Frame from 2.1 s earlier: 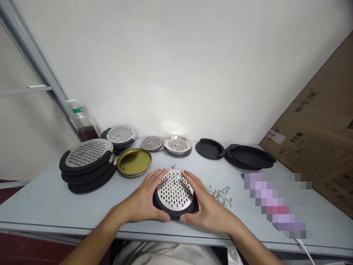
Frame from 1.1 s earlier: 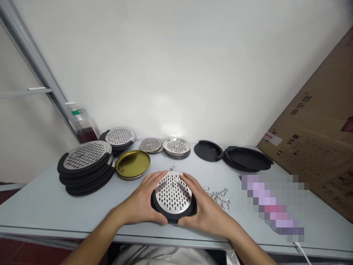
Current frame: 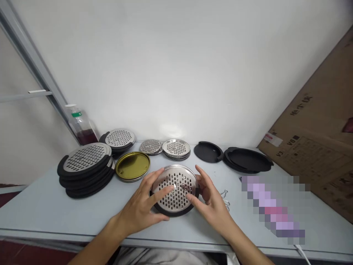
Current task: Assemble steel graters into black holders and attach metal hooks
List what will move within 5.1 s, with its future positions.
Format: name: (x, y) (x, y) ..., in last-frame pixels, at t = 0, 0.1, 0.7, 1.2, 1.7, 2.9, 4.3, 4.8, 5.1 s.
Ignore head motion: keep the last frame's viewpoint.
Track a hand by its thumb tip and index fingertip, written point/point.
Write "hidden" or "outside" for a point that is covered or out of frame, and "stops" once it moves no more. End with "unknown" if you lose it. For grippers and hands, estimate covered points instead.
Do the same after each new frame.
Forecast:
steel grater in black holder: (175, 191) (176, 192) (186, 205) (167, 183) (98, 140) (80, 153) stops
round gold metal tray: (132, 166) (132, 166) (132, 166) (132, 166) (132, 166) (132, 166) (158, 176) (174, 192) (174, 194)
left hand: (167, 215)/(173, 187) (167, 216)/(173, 187) (175, 241)/(164, 173) (149, 177)/(149, 161) (84, 139)/(86, 133) unknown
right hand: (189, 192)/(196, 166) (191, 189)/(191, 169) (196, 193)/(187, 172) (201, 187)/(189, 167) (194, 198)/(185, 175) (186, 211)/(178, 187) (191, 185)/(188, 177) (192, 190)/(186, 180) (191, 190)/(185, 182)

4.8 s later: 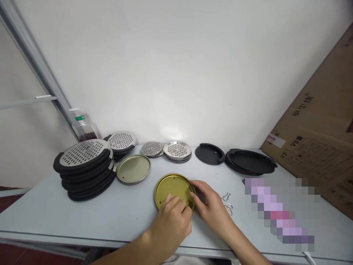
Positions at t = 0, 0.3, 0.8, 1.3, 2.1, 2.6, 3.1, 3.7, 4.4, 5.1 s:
small perforated steel disc: (152, 149) (152, 149) (152, 149) (153, 148) (154, 148) (156, 142) (188, 188) (181, 190) (174, 189) (174, 192)
left hand: (183, 212)/(187, 220) (187, 216)/(187, 220) (156, 157)/(154, 150) (154, 156)/(153, 152) (155, 149)/(155, 148) (155, 143)/(155, 145) (186, 200)/(187, 203) (168, 185)/(170, 169) (163, 186)/(170, 177) (164, 190)/(170, 181)
right hand: (193, 192)/(187, 182) (193, 192)/(186, 184) (192, 196)/(186, 184) (191, 197)/(186, 185) (191, 198)/(185, 185) (193, 192)/(188, 181) (199, 181)/(195, 175) (194, 189)/(189, 178) (189, 191)/(183, 179) (188, 193)/(185, 182)

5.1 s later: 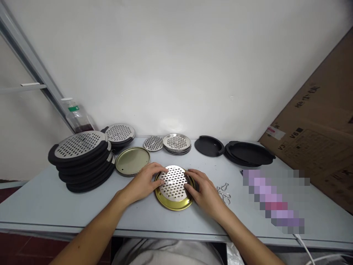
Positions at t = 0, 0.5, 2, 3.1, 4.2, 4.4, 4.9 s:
small perforated steel disc: (174, 183) (174, 186) (175, 191) (175, 189) (177, 181) (177, 184) (176, 186)
left hand: (163, 181)/(170, 172) (163, 184)/(171, 174) (167, 219)/(173, 173) (168, 200)/(173, 171) (170, 186)/(175, 164) (170, 188)/(175, 168) (170, 190)/(176, 171)
right hand: (187, 184)/(184, 173) (187, 185)/(183, 175) (177, 224)/(177, 173) (182, 201)/(178, 173) (190, 182)/(182, 170) stops

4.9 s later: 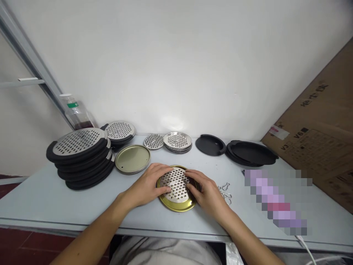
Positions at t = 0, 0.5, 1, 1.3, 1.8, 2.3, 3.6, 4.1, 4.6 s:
round gold metal tray: (178, 189) (178, 189) (178, 189) (178, 189) (174, 190) (175, 192) (172, 195) stops
small perforated steel disc: (176, 185) (176, 185) (175, 187) (175, 188) (174, 190) (174, 192) (173, 193) stops
left hand: (170, 189)/(176, 170) (168, 192)/(182, 193) (176, 222)/(180, 198) (177, 222)/(180, 198) (170, 222)/(178, 178) (167, 221)/(174, 173) (160, 172)/(169, 173) (163, 174)/(171, 173) (163, 174)/(171, 175)
right hand: (190, 183)/(183, 174) (193, 184)/(182, 179) (195, 188)/(184, 187) (195, 188)/(185, 188) (188, 191)/(178, 175) (179, 221)/(175, 171) (181, 226)/(176, 176) (178, 230)/(175, 176) (178, 231)/(175, 175)

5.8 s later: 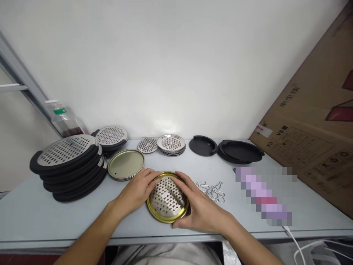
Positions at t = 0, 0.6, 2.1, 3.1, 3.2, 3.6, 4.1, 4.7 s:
rimmed perforated steel grater lid: (171, 143) (171, 143) (171, 143) (171, 141) (173, 145) (186, 163) (177, 187) (176, 188)
left hand: (159, 181)/(165, 174) (161, 230)/(166, 181) (161, 227)/(165, 181) (161, 228)/(165, 181) (160, 228)/(164, 181) (161, 226)/(160, 172) (162, 226)/(158, 171) unknown
right hand: (175, 232)/(171, 177) (176, 230)/(173, 179) (176, 221)/(173, 178) (178, 151)/(176, 153) (183, 157)/(178, 157) (204, 172)/(201, 170) (194, 176)/(189, 175) (202, 196)/(187, 175)

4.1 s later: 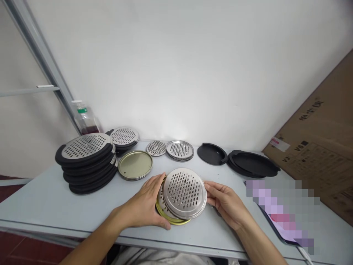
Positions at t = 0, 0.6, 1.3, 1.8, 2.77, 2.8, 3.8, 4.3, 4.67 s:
rimmed perforated steel grater lid: (185, 193) (184, 194) (183, 194) (180, 195) (174, 199) stops
right hand: (203, 184)/(198, 182) (210, 205)/(196, 182) (185, 229)/(191, 174) (177, 221)/(182, 176) (176, 226)/(177, 180) (176, 226)/(176, 180) (184, 227)/(186, 180) (185, 225)/(185, 182) (185, 226)/(184, 183)

